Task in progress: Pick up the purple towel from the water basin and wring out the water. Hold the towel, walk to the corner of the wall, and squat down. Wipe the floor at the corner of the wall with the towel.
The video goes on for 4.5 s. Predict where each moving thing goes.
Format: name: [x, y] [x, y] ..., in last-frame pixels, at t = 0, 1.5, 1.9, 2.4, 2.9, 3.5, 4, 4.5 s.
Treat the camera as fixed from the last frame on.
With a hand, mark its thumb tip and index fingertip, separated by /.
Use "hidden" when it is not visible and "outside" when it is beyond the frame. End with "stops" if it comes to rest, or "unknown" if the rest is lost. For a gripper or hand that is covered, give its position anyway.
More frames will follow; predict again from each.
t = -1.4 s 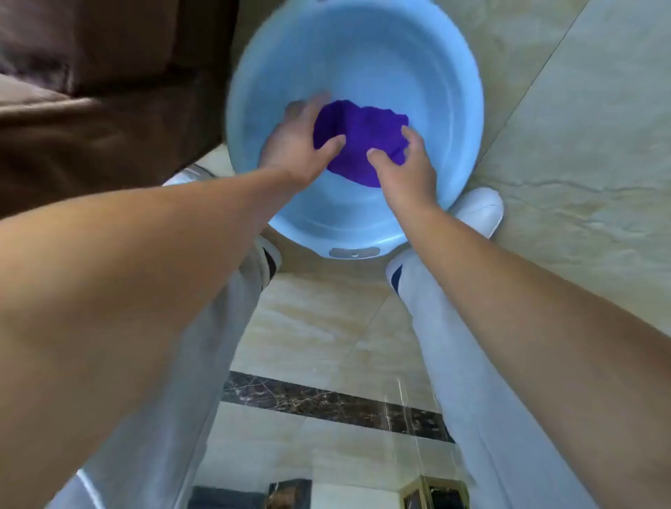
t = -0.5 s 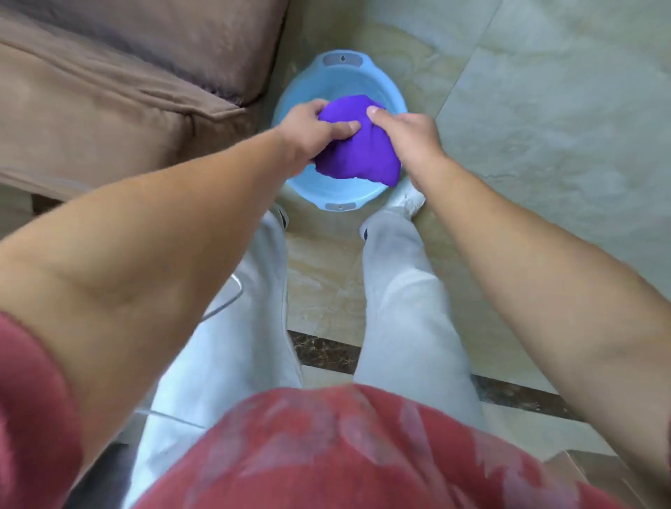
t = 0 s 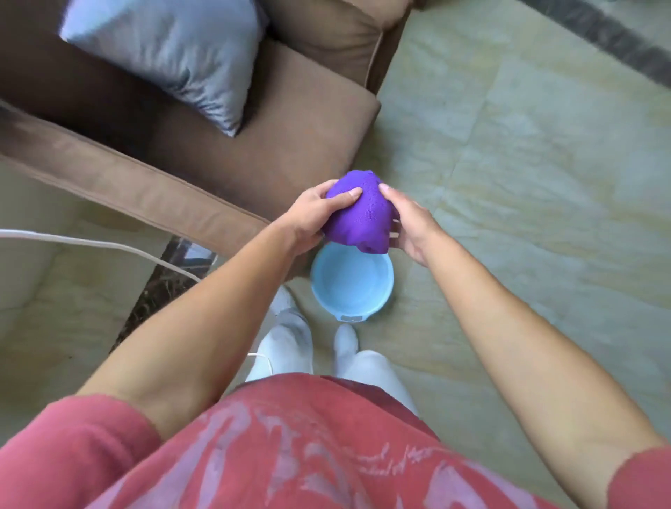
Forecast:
purple towel: [360, 212] outside outside [70, 248] [82, 224] [87, 210] [58, 262] [31, 316]
left hand: [361, 196]/[360, 194] outside outside [54, 245]/[55, 243] [81, 273]/[71, 269] [97, 304]/[79, 300] [101, 306]/[78, 302] [79, 355]/[63, 368]
right hand: [379, 186]/[371, 193] outside outside [60, 240]/[60, 238] [69, 215]/[79, 202] [94, 225]/[88, 210] [63, 280]/[54, 270] [44, 330]/[28, 327]

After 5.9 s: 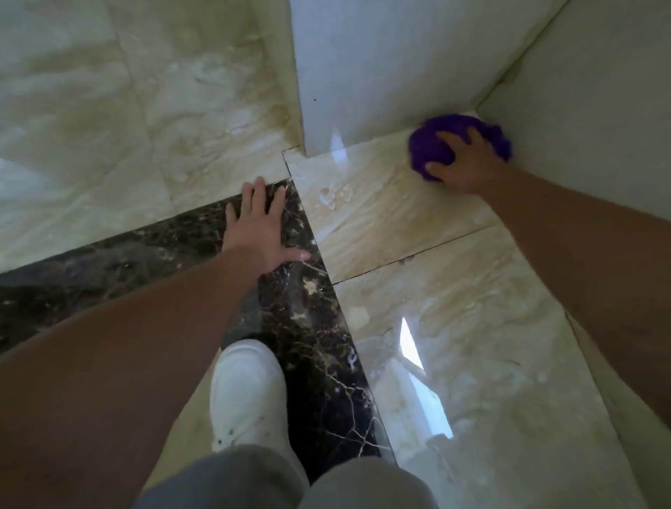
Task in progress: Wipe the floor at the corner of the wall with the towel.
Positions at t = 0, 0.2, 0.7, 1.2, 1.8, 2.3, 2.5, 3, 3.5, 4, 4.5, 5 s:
purple towel: [456, 144] [454, 137] [308, 180] [279, 176] [240, 159] [232, 88] [230, 77] [229, 55] outside outside outside outside
left hand: [310, 254]/[279, 184] [308, 257]/[278, 186] [260, 248]/[217, 178] [247, 232]/[219, 161] [190, 188]/[162, 125] [143, 133]/[138, 104] [146, 125]/[121, 77] [118, 91]/[116, 67] [60, 17]/outside outside outside outside
right hand: [424, 168]/[440, 134] [420, 157]/[440, 127] [305, 219]/[290, 173] [279, 177]/[283, 167] [243, 181]/[229, 145] [221, 102]/[236, 65] [217, 116]/[209, 82] [209, 78]/[217, 56] outside outside outside outside

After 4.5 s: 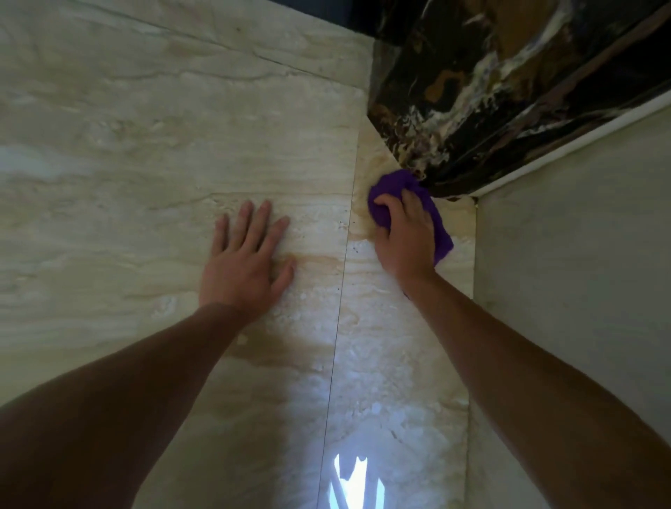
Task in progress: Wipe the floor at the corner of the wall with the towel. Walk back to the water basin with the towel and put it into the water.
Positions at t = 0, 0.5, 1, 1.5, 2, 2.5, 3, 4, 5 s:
purple towel: [407, 210] [355, 146] [450, 232] [446, 378] outside hidden hidden hidden hidden
left hand: [288, 260]/[278, 215] [286, 258]/[276, 213] [287, 260]/[278, 215] [291, 261]/[280, 215] outside unknown
right hand: [381, 229]/[382, 202] [340, 150]/[330, 122] [436, 232]/[441, 209] [433, 390]/[437, 349] outside unknown

